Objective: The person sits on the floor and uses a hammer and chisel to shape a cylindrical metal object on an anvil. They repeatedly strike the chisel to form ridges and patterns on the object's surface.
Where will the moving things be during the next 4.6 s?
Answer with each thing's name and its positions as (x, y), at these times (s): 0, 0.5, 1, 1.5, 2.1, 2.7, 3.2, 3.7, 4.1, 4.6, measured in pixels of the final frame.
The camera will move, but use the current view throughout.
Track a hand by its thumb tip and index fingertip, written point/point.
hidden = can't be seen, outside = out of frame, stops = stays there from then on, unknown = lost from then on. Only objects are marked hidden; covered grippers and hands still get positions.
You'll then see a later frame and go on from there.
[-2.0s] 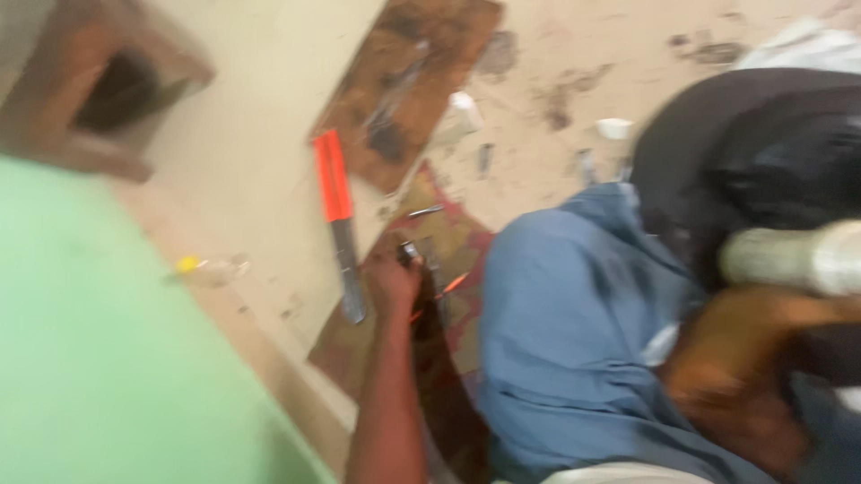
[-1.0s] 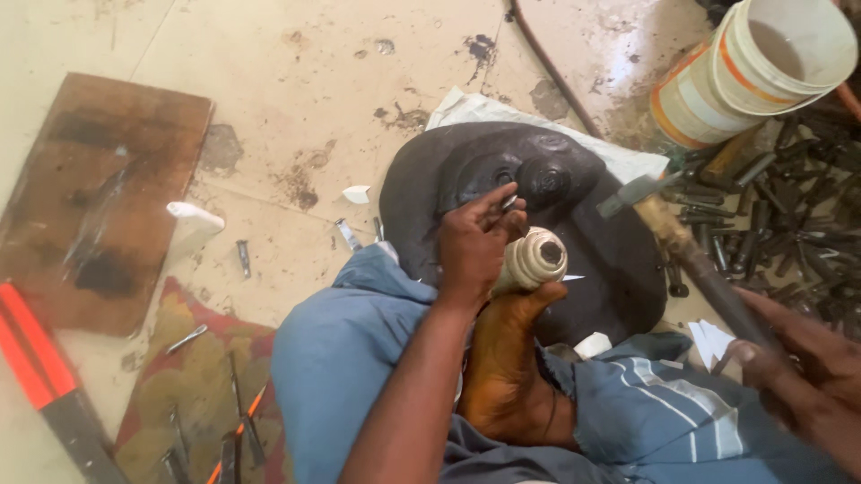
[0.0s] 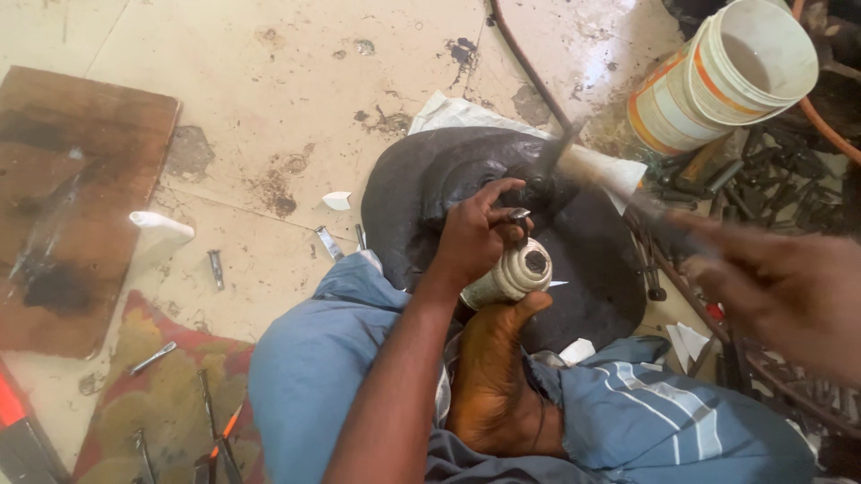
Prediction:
hammer with wooden handle: (646, 208) (699, 173) (627, 219) (618, 232) (615, 285) (606, 303) (590, 323) (662, 323) (591, 339) (533, 388)
short steel chisel: (515, 216) (513, 221) (502, 233) (495, 239) hidden hidden (493, 267) (480, 269) (482, 266) (483, 285)
left hand: (523, 230)/(524, 183) (516, 236)/(513, 188) (519, 242)/(504, 200) (507, 243)/(492, 211) (495, 258)/(488, 228) (496, 263)/(483, 232) (497, 276)/(477, 238) (488, 284)/(469, 254) (479, 281)/(475, 247) (481, 298)/(457, 255)
right hand: (699, 272)/(685, 220) (704, 251)/(700, 198) (678, 285)/(666, 221) (676, 328)/(658, 269) (684, 358)/(656, 304) (686, 386)/(653, 327) (681, 413)/(634, 357) (692, 399)/(692, 350) (649, 416)/(616, 345) (604, 445)/(553, 387)

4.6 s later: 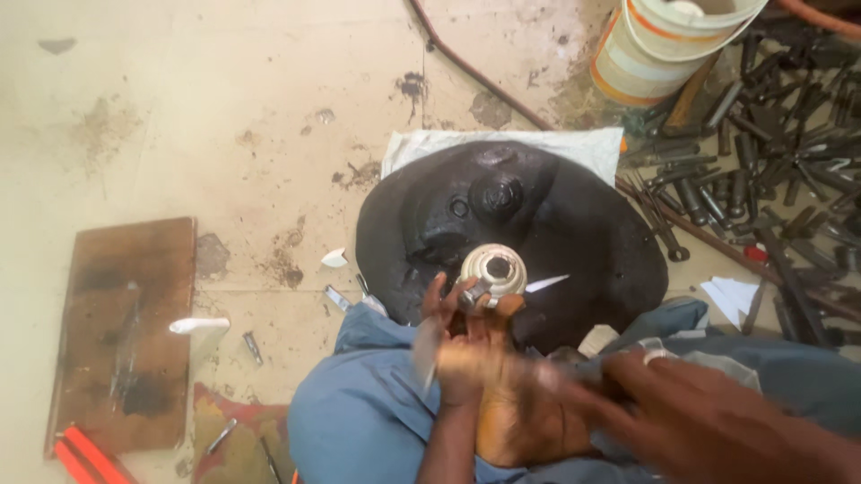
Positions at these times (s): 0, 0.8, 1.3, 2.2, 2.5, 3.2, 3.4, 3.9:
hammer with wooden handle: (545, 376) (558, 347) (545, 397) (558, 365) (560, 375) (568, 400) (566, 400) (587, 370)
short steel chisel: (474, 292) (472, 292) (462, 298) (468, 300) (469, 306) (478, 301) (479, 303) (488, 314)
left hand: (477, 304)/(440, 272) (478, 303)/(445, 282) (474, 308)/(419, 289) (476, 313)/(429, 287) (476, 321)/(427, 291) (477, 316)/(449, 292) (479, 316)/(452, 293) (489, 319)/(465, 299)
right hand: (630, 416)/(561, 371) (626, 418)/(561, 373) (619, 453)/(558, 404) (625, 408)/(566, 374) (628, 406)/(573, 376) (604, 403)/(595, 383) (599, 390)/(610, 389) (611, 376)/(608, 358)

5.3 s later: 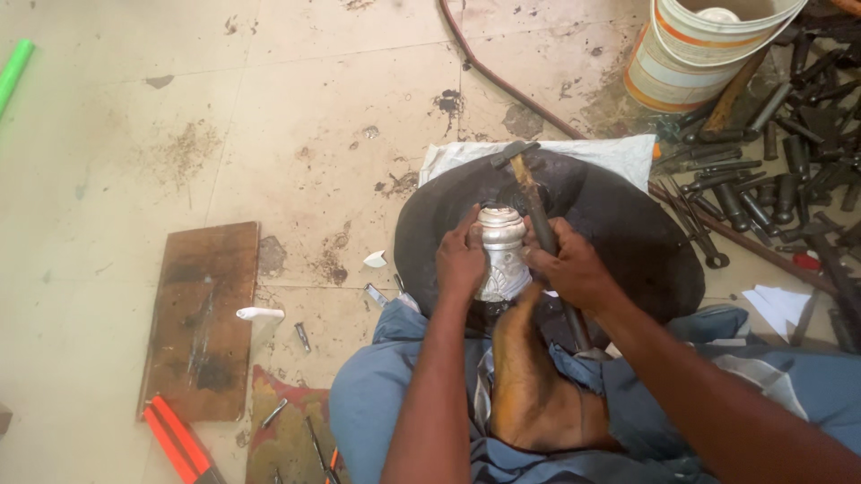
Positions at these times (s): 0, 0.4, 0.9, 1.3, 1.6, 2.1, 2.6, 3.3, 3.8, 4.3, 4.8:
hammer with wooden handle: (543, 231) (586, 258) (627, 267) (614, 249) (587, 233) (584, 249) (575, 258) (584, 266) (584, 272) (617, 268) (610, 203)
short steel chisel: hidden (425, 256) (466, 197) (477, 206) (483, 211) (488, 224) (494, 220) (507, 216) (519, 214) (454, 197) (466, 220)
left hand: (479, 225)/(477, 206) (434, 259)/(424, 218) (476, 208)/(474, 188) (480, 214)/(484, 195) (481, 216)/(480, 185) (481, 218)/(480, 179) (484, 221)/(490, 176) (494, 216)/(506, 175) (503, 221)/(523, 166) (461, 215)/(459, 183) (465, 226)/(462, 192)
right hand: (527, 252)/(526, 230) (567, 283)/(567, 267) (637, 309)/(645, 284) (622, 295)/(624, 234) (606, 281)/(601, 226) (612, 298)/(607, 243) (607, 304)/(609, 262) (598, 310)/(604, 273) (599, 310)/(609, 270) (617, 307)/(631, 263) (630, 278)/(637, 212)

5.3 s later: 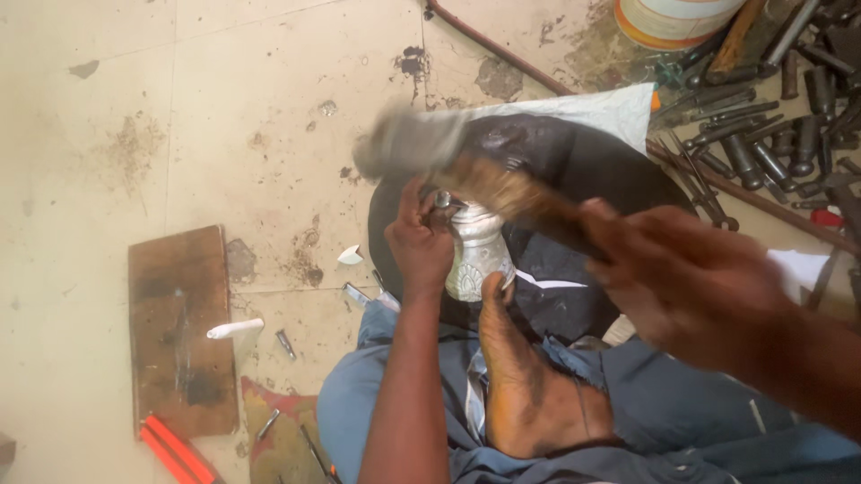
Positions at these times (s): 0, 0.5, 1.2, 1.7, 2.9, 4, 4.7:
hammer with wooden handle: (552, 215) (557, 212) (631, 189) (641, 232) (604, 231) (573, 253) (574, 243)
short steel chisel: (445, 202) (460, 192) (460, 198) (469, 203) (504, 183) hidden hidden
silver embossed cylindrical vessel: (479, 251) (479, 251) (479, 251) (479, 251) (479, 251) (480, 245) (471, 270)
left hand: (439, 209)/(430, 177) (454, 203)/(442, 164) (457, 200)/(432, 152) (460, 209)/(451, 155) (473, 210)/(490, 142) (502, 215)/(449, 194) (491, 281)/(432, 239)
right hand: (588, 270)/(576, 212) (590, 277)/(574, 216) (654, 257)/(668, 200) (633, 267)/(646, 223) (601, 277)/(610, 232) (591, 281)/(582, 275) (589, 269)/(588, 262)

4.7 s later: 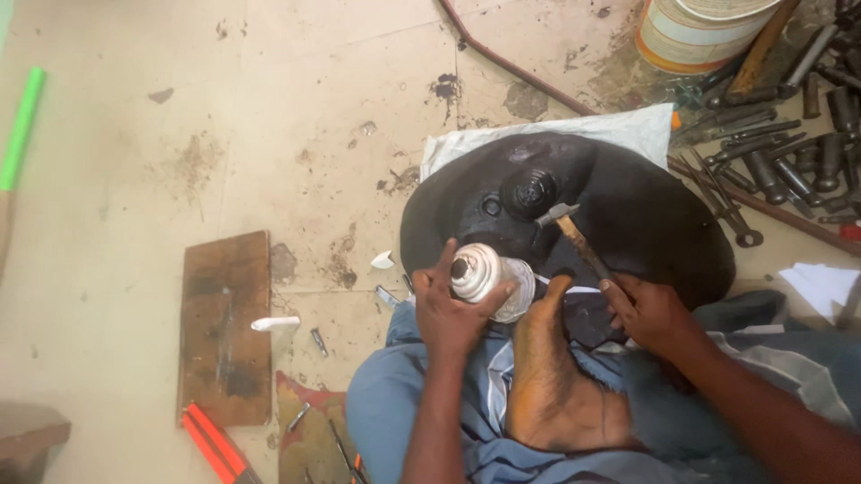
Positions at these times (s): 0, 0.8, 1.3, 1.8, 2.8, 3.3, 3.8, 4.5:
hammer with wooden handle: (592, 261) (586, 256) (586, 258) (588, 249) (630, 254) (626, 293) (664, 267) (610, 300)
short steel chisel: hidden hidden hidden (412, 292) (434, 231) (516, 232) (518, 235) (523, 243)
silver embossed cylindrical vessel: (490, 281) (495, 283) (498, 266) (509, 268) stops
left hand: (509, 291)/(453, 248) (512, 299)/(459, 272) (453, 257)/(465, 260) (422, 289)/(414, 274) (446, 242)/(443, 218) (510, 240)/(510, 223) (503, 239)/(513, 224) (509, 240)/(527, 227)
right hand: (606, 286)/(606, 281) (593, 277)/(602, 282) (589, 273)/(599, 285) (595, 269)/(609, 282) (632, 310)/(634, 275) (640, 349)/(638, 318) (656, 324)/(672, 269) (639, 343)/(636, 292)

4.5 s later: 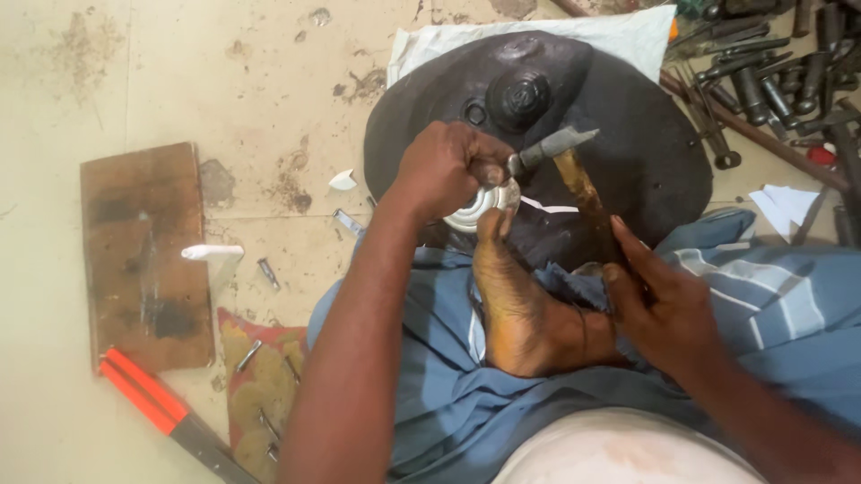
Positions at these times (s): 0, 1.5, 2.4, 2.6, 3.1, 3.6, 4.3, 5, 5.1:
hammer with wooden handle: (600, 229) (641, 250) (687, 192) (612, 223) (692, 203) (751, 165) (648, 233) (639, 265) (628, 261)
short steel chisel: (510, 168) (522, 185) (497, 156) (501, 162) (510, 171) (504, 163) (514, 179) (514, 196) (513, 189)
left hand: (494, 165)/(515, 149) (501, 183)/(521, 174) (483, 160)/(495, 143) (488, 165)/(504, 146) (472, 176)/(507, 156) (485, 163)/(500, 145) (489, 175)/(513, 168) (500, 189)/(519, 175) (500, 192)/(520, 181)
right hand: (629, 272)/(629, 219) (618, 294)/(634, 249) (678, 259)/(695, 210) (641, 260)/(636, 249) (661, 261)/(680, 206) (697, 244)/(724, 190) (649, 281)/(667, 230) (629, 299)/(645, 256) (629, 299)/(646, 256)

